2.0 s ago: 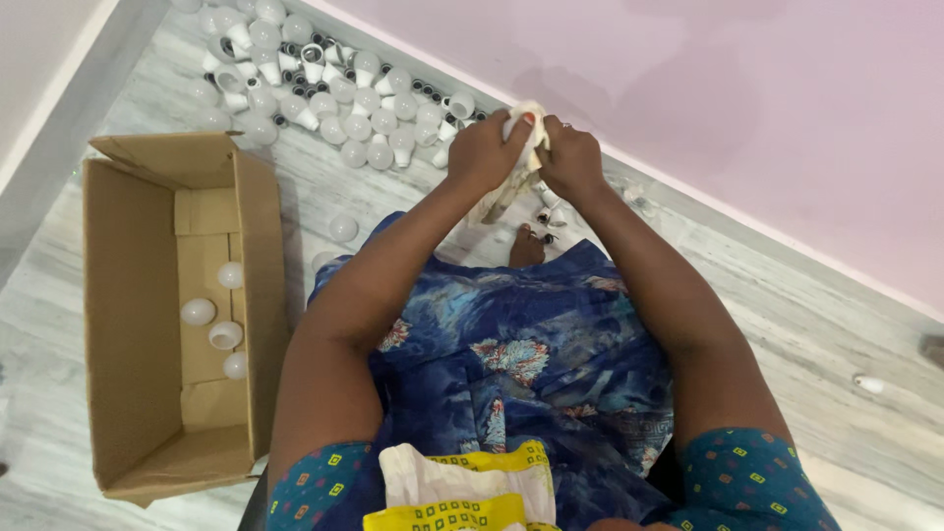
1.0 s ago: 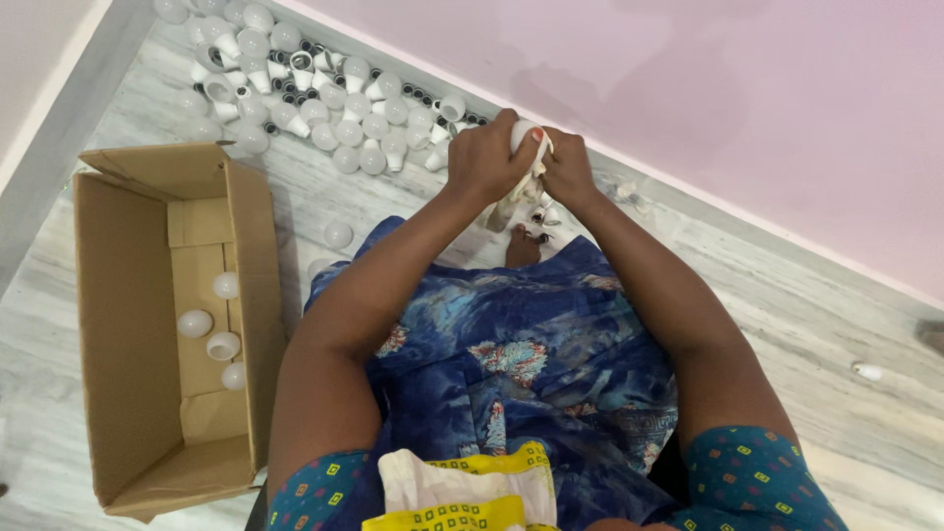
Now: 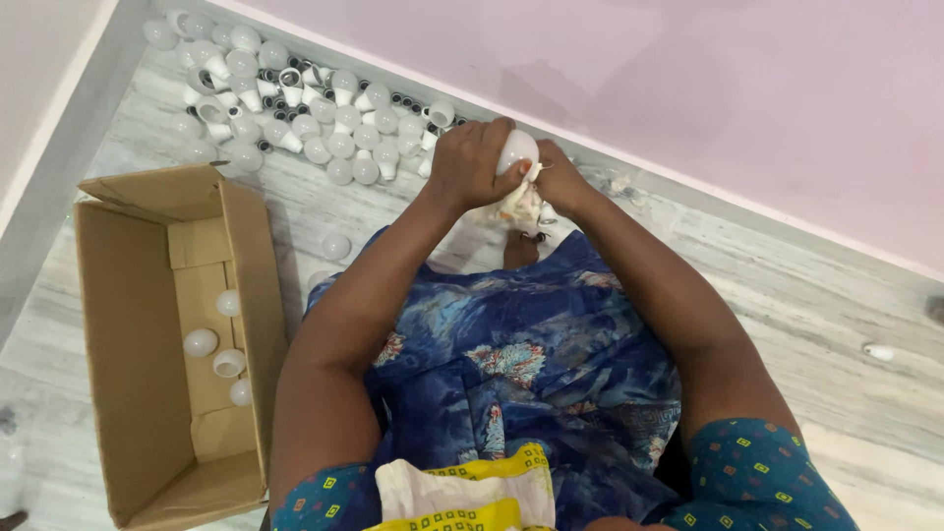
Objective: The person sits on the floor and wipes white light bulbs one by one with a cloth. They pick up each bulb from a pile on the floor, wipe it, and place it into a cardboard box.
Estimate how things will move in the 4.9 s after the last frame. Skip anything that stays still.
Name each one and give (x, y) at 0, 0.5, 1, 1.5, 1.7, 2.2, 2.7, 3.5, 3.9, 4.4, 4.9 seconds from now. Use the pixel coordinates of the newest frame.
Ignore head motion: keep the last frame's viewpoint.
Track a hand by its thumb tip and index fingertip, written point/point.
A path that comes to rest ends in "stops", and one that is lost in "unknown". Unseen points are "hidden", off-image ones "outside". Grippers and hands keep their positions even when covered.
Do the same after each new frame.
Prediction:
white light bulb dome: (515, 152) (518, 139) (519, 161) (512, 127) (526, 139) hidden hidden hidden (551, 175) (543, 178) (534, 180)
cream wiping cloth: (516, 204) (498, 209) (513, 200) (542, 128) (550, 111) (552, 123) (549, 139) (525, 143) (533, 146) (540, 161) (541, 155)
left hand: (529, 157)/(509, 121) (527, 145)/(500, 145) (531, 170)/(503, 158) (516, 137)/(508, 122) (521, 155)/(514, 104) (535, 160)/(530, 130) (543, 193)/(540, 163) (533, 185)/(524, 158) (557, 210)/(534, 156) (542, 174)/(526, 169) (534, 155)/(529, 183)
right hand: (511, 169)/(502, 164) (533, 139)/(544, 135) (504, 171)/(507, 156) (535, 151)/(527, 126) (548, 123)/(539, 115) (572, 137)/(590, 110) (566, 139)/(566, 126) (534, 173)/(524, 154) (562, 141)/(548, 144) stops

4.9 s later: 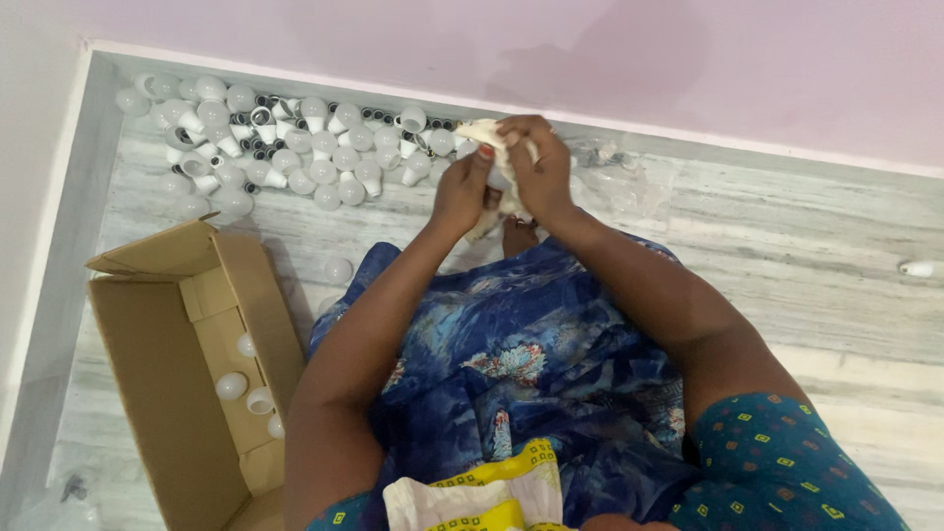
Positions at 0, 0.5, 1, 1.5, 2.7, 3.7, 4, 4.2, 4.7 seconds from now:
white light bulb dome: (497, 174) (516, 152) (490, 172) (503, 142) (482, 144) (521, 146) (501, 140) (487, 149) (492, 150)
cream wiping cloth: (494, 150) (531, 199) (487, 144) (517, 205) (492, 123) (531, 188) (515, 159) (495, 127) (493, 124)
left hand: (489, 150)/(496, 175) (523, 184)/(501, 119) (474, 138)/(491, 183) (508, 173)/(488, 115) (493, 155)/(482, 119) (514, 180)/(515, 159) (495, 164)/(493, 134) (494, 159)/(488, 134) (493, 165)/(487, 151)
right hand: (512, 133)/(500, 131) (535, 112)/(507, 129) (506, 149)/(500, 129) (528, 106)/(500, 130) (494, 139)/(500, 107) (530, 102)/(501, 117) (520, 104)/(508, 97) (505, 131)/(505, 104) (505, 127)/(502, 114)

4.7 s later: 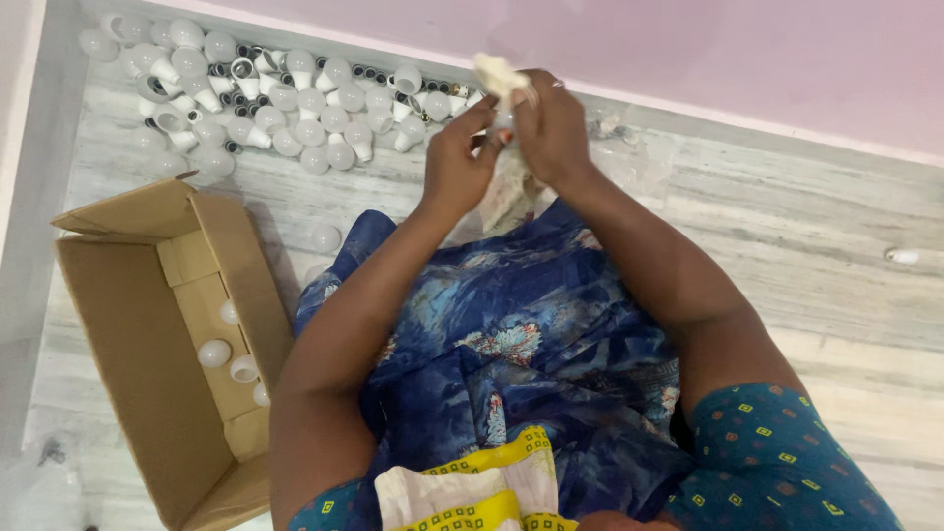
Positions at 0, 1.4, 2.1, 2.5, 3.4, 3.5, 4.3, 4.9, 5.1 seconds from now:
white light bulb dome: (501, 118) hidden hidden (505, 135) hidden hidden (526, 159) (535, 181) (513, 143)
cream wiping cloth: (504, 89) (489, 101) (479, 105) (508, 112) (468, 130) (505, 136) (515, 125) (521, 153) (520, 109)
left hand: (502, 134)/(496, 119) (501, 161)/(481, 150) (491, 144)/(483, 130) (504, 142)/(506, 126) (488, 144)/(504, 140) (497, 144)/(512, 146) (507, 151)/(516, 149) (525, 174)/(526, 169) (502, 148)/(507, 146)
right hand: (518, 93)/(514, 78) (463, 161)/(463, 98) (470, 156)/(462, 115) (518, 87)/(502, 76) (488, 129)/(485, 120) (507, 103)/(496, 108) (517, 91)/(503, 106) (504, 107)/(502, 130) (540, 71)/(509, 88)

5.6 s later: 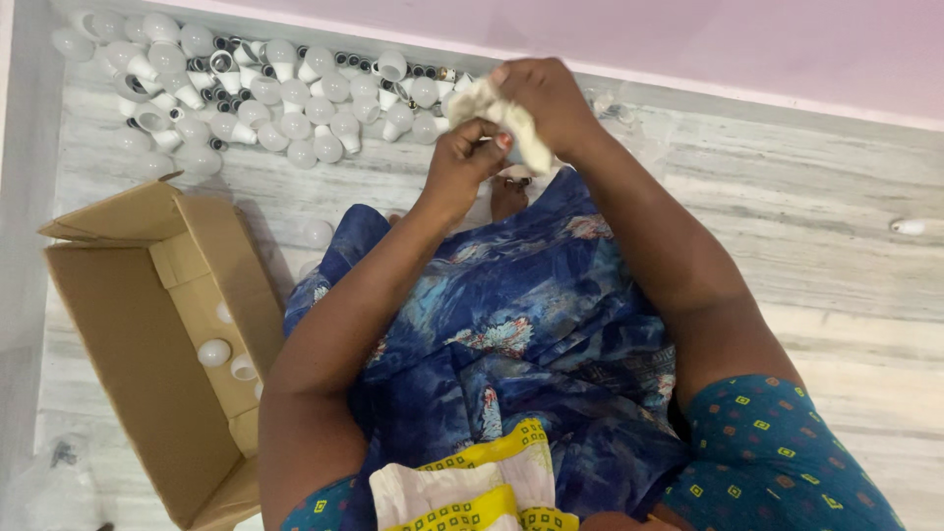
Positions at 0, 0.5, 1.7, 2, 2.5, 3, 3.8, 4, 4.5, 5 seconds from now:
cream wiping cloth: (501, 118) (454, 128) (457, 89) (504, 134) (458, 125) (479, 85) (450, 113) (506, 109) (463, 119) (470, 95)
left hand: (501, 139)/(508, 135) (480, 143)/(486, 134) (474, 133)/(480, 118) (503, 149)/(504, 154) (478, 153)/(481, 150) (486, 122)/(491, 128) (490, 140)/(492, 132) (503, 140)/(507, 138) (493, 153)/(492, 141) (491, 157)/(488, 141)
right hand: (492, 76)/(485, 91) (456, 144)/(451, 109) (458, 139)/(458, 102) (490, 83)/(485, 108) (456, 123)/(459, 112) (494, 105)/(478, 63) (471, 106)/(467, 96) (502, 70)/(490, 92) (477, 107)/(474, 107) (486, 102)/(477, 83)

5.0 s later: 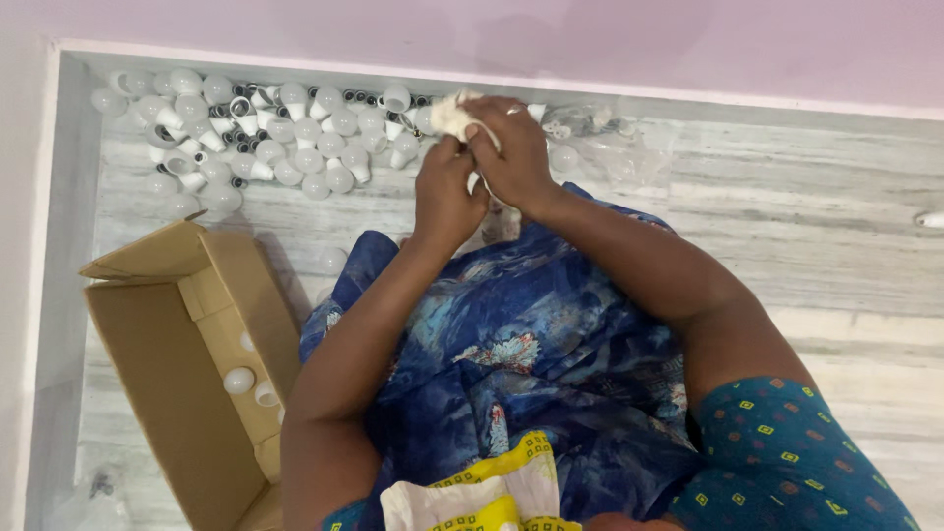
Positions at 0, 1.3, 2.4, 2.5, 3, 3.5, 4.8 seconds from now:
white light bulb dome: hidden (464, 151) (435, 147) (432, 147) (478, 163) (466, 154) (488, 153)
cream wiping cloth: (462, 124) (484, 156) (443, 140) (461, 151) (498, 220) (485, 195) (507, 205)
left hand: (485, 180)/(482, 165) (428, 118)/(455, 122) (417, 109)/(422, 110) (441, 125)/(439, 122) (501, 166)/(481, 129) (469, 122)/(456, 144) (497, 188)/(485, 120)
right hand: (477, 130)/(468, 112) (487, 107)/(490, 133) (459, 147)/(454, 123) (474, 153)/(472, 128) (451, 170)/(449, 147) (482, 151)/(484, 137) (473, 180)/(466, 152)

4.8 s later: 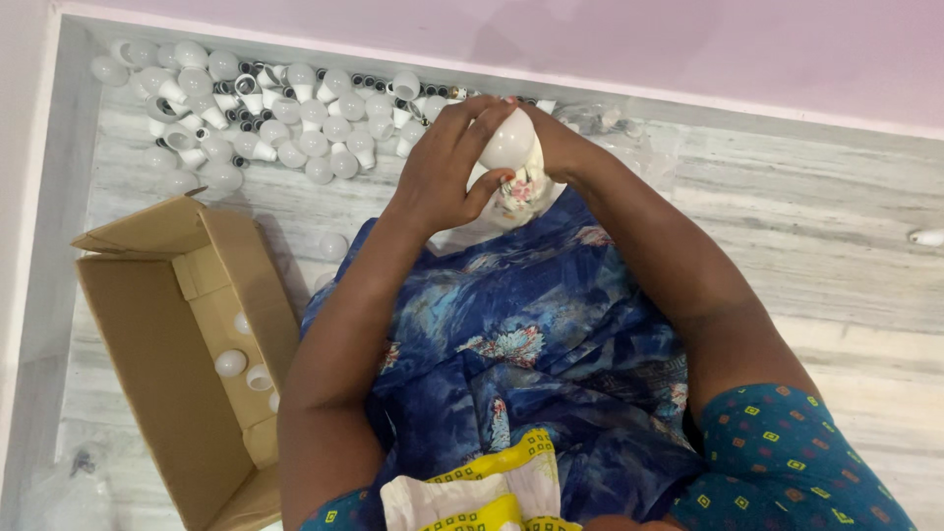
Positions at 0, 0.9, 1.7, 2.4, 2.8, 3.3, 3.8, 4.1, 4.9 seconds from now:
white light bulb dome: (504, 137) (485, 145) (503, 148) (497, 139) (479, 123) (442, 119) (444, 140) (441, 137) (446, 130)
cream wiping cloth: (519, 192) (500, 204) (519, 203) (525, 186) (518, 142) (475, 148) (479, 204) (463, 188) (465, 194)
left hand: (513, 172)/(505, 101) (504, 152)/(481, 83) (499, 189)/(512, 111) (501, 176)/(495, 99) (489, 148)/(472, 99) (450, 125)/(440, 97) (446, 127)/(446, 141) (436, 120)/(448, 126) (449, 122)/(451, 117)
right hand: (486, 165)/(480, 136) (499, 139)/(497, 123) (483, 178)/(473, 140) (489, 159)/(483, 146) (505, 108)/(535, 96) (458, 174)/(454, 131) (463, 193)/(467, 164) (445, 207)/(429, 162) (448, 198)/(461, 160)

